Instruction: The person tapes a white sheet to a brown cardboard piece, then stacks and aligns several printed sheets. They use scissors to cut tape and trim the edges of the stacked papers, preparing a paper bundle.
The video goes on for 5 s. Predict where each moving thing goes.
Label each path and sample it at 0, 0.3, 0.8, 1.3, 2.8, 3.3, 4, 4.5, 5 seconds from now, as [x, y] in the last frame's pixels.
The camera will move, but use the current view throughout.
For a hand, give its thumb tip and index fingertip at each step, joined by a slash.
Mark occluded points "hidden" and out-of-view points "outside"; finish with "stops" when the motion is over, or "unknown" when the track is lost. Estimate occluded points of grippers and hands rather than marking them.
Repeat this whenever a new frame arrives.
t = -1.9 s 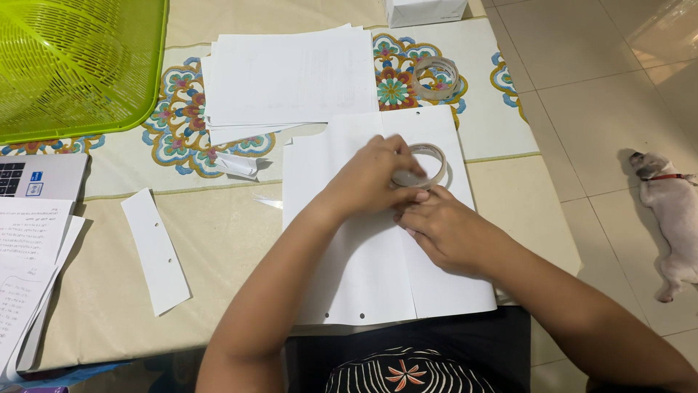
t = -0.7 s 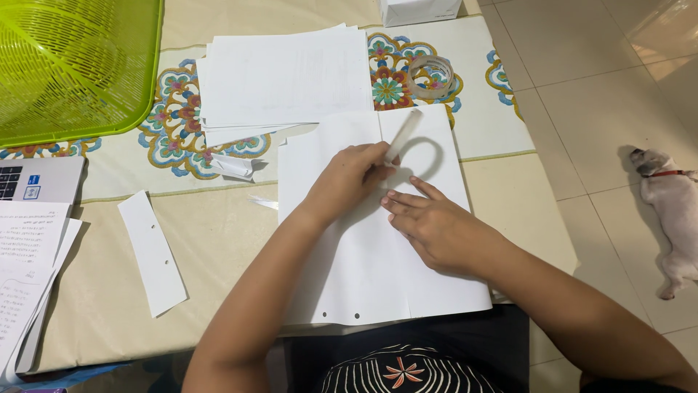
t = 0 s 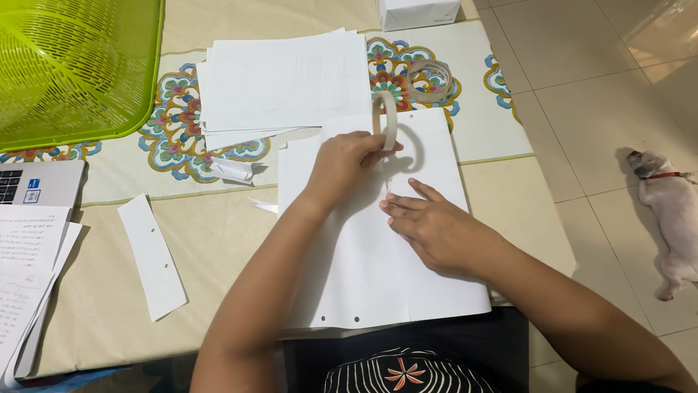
clear tape roll: [385, 121] [405, 148] [394, 164] [399, 166] [414, 152] [398, 139] [412, 149] [406, 143] [406, 146]
left hand: [381, 157]/[399, 143] [374, 166]/[388, 157] [382, 171]/[382, 161] [372, 167]/[386, 153] [383, 164]/[392, 150] [375, 155]/[383, 145] [386, 162]/[390, 150] stops

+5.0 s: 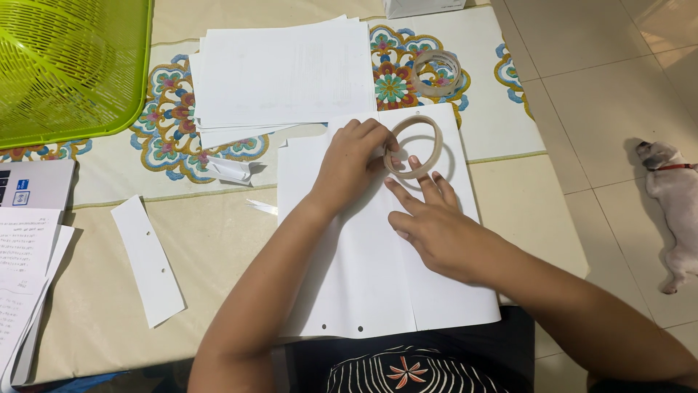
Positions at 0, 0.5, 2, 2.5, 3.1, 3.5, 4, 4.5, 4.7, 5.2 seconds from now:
clear tape roll: [412, 146] [412, 149] [371, 145] [366, 143] [369, 138] [389, 138] [388, 130] stops
scissors with pale green handles: [267, 209] [267, 209] [267, 209] [257, 225] [366, 212] [462, 200] [442, 208] [452, 210] [456, 186] [432, 172]
left hand: [386, 161]/[391, 148] [388, 164]/[385, 148] [398, 169]/[382, 157] [396, 166]/[382, 149] [393, 169]/[375, 151] [395, 163]/[376, 155] [397, 160]/[384, 148] [399, 161]/[385, 148] stops
right hand: [407, 232]/[407, 232] [399, 229]/[398, 227] [292, 232]/[291, 214] [278, 213]/[275, 206] [343, 205]/[329, 182] [467, 213]/[438, 185] [463, 223]/[436, 193] [474, 240]/[451, 197] [474, 211]/[443, 172] [463, 179]/[418, 162]

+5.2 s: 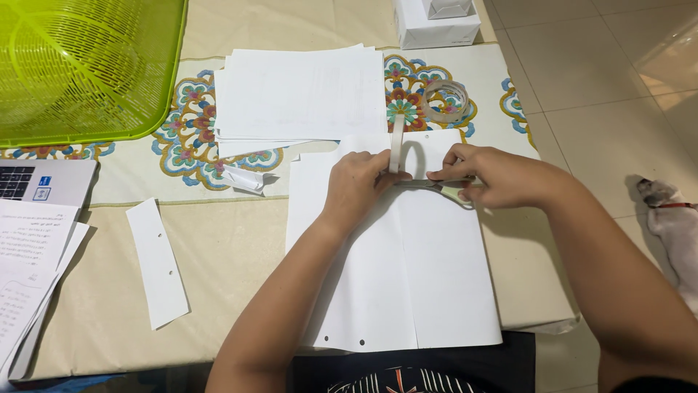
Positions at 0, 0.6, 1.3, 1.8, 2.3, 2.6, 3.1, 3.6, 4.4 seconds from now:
clear tape roll: [397, 144] [349, 122] [208, 253] [173, 263] [224, 263] [219, 271] stops
scissors with pale green handles: [437, 187] [436, 177] [243, 249] stops
brown cardboard wrapped in white paper: [396, 237] [396, 237] [396, 237] [396, 237] [396, 237] [396, 237] [404, 237] [465, 179] [402, 244]
left hand: [404, 176]/[398, 163] [375, 153]/[365, 142] [218, 261]/[225, 263] [220, 264]/[198, 254] [258, 253]/[231, 267] [384, 276]/[368, 239] [375, 258]/[336, 225] [365, 248]/[351, 204] [351, 289]/[352, 225]
right hand: [467, 195]/[425, 177] [459, 208]/[432, 167] [265, 271]/[265, 254] [359, 252]/[337, 242] [406, 236]/[390, 218] [398, 228]/[386, 202] [455, 232]/[469, 237] [512, 245]/[529, 187] [469, 246]/[437, 245]

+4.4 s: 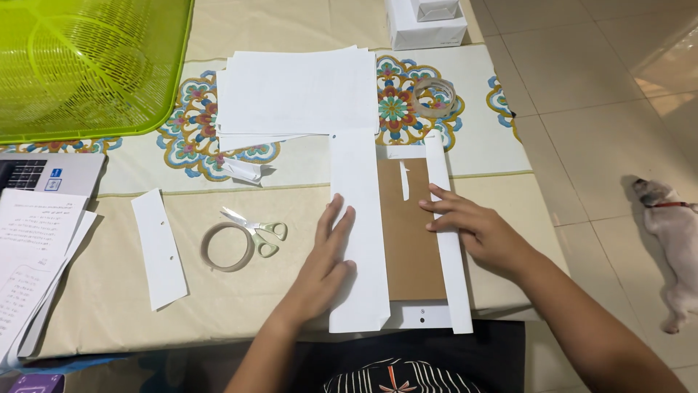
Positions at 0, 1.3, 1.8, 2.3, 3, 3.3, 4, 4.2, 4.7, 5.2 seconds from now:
clear tape roll: [227, 247] [227, 247] [227, 247] [227, 247] [302, 193] [332, 171] [347, 182] stops
left hand: [350, 269]/[352, 209] [378, 232]/[359, 191] [399, 272]/[397, 252] [297, 244]/[287, 228] [298, 207]/[304, 201] [329, 185]/[332, 181] [332, 191]/[344, 190] [333, 194]/[345, 192] [340, 195]/[346, 183] [371, 214]/[350, 166]
right hand: [464, 232]/[433, 231] [383, 249]/[380, 208] [387, 222]/[385, 204] [383, 229]/[364, 217] [380, 215]/[376, 196] [379, 209]/[373, 204] [376, 218]/[368, 202] [381, 214]/[370, 204] [381, 215]/[387, 221] [375, 229]/[381, 221]

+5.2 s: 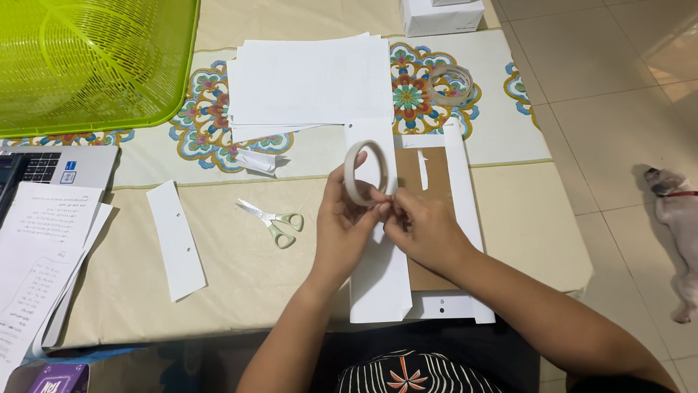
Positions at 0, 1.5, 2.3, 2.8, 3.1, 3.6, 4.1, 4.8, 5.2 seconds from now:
clear tape roll: [366, 174] [392, 145] [395, 160] [399, 163] [400, 166] [406, 164] [405, 159] [405, 170] [408, 163]
left hand: [385, 206]/[364, 156] [402, 182]/[414, 174] [393, 185]/[406, 171] [391, 187]/[409, 171] [394, 185]/[409, 169] [400, 188]/[406, 166] [399, 187]/[404, 167] [395, 190]/[409, 164] [399, 190]/[411, 171]
right hand: [388, 221]/[394, 213] [411, 201]/[409, 206] [407, 218]/[414, 221] [404, 219]/[417, 226] [403, 225]/[423, 232] [410, 207]/[415, 204] [412, 205]/[419, 205] [414, 238]/[411, 215] [427, 238]/[402, 222]

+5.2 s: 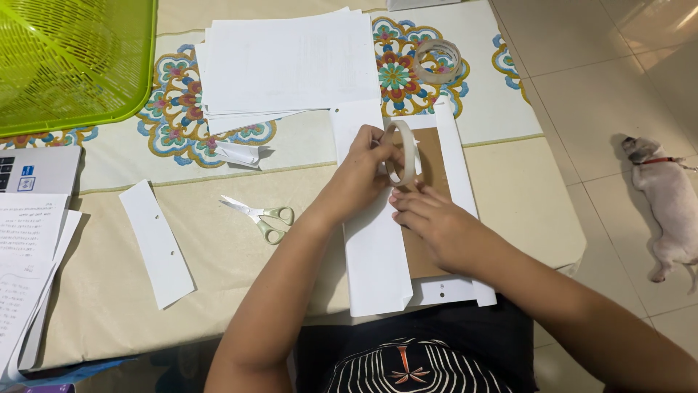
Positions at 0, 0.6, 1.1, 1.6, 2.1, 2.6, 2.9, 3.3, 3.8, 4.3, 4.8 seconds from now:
clear tape roll: [399, 153] [396, 154] [395, 152] [386, 128] [384, 133] [385, 132] [392, 130] [388, 144] stops
scissors with pale green handles: [258, 215] [258, 215] [258, 215] [258, 215] [258, 215] [258, 215] [258, 215] [258, 215] [247, 218] [263, 210] [459, 198]
left hand: [391, 181]/[403, 161] [396, 191]/[395, 167] [402, 195]/[404, 176] [393, 165]/[396, 146] [390, 163]/[401, 141] [387, 165]/[395, 146] [397, 166]/[389, 149] [331, 178]/[327, 160] [267, 248]/[248, 222] [287, 234]/[263, 213] [392, 184]/[382, 128]
right hand: [422, 228]/[396, 214] [424, 226]/[391, 213] [428, 228]/[393, 214] [428, 226]/[390, 210] [424, 222]/[389, 208] [424, 237]/[391, 220] [418, 231]/[392, 219] [381, 233]/[354, 229] [278, 233]/[267, 219] [293, 230]/[274, 196] [480, 230]/[455, 190]

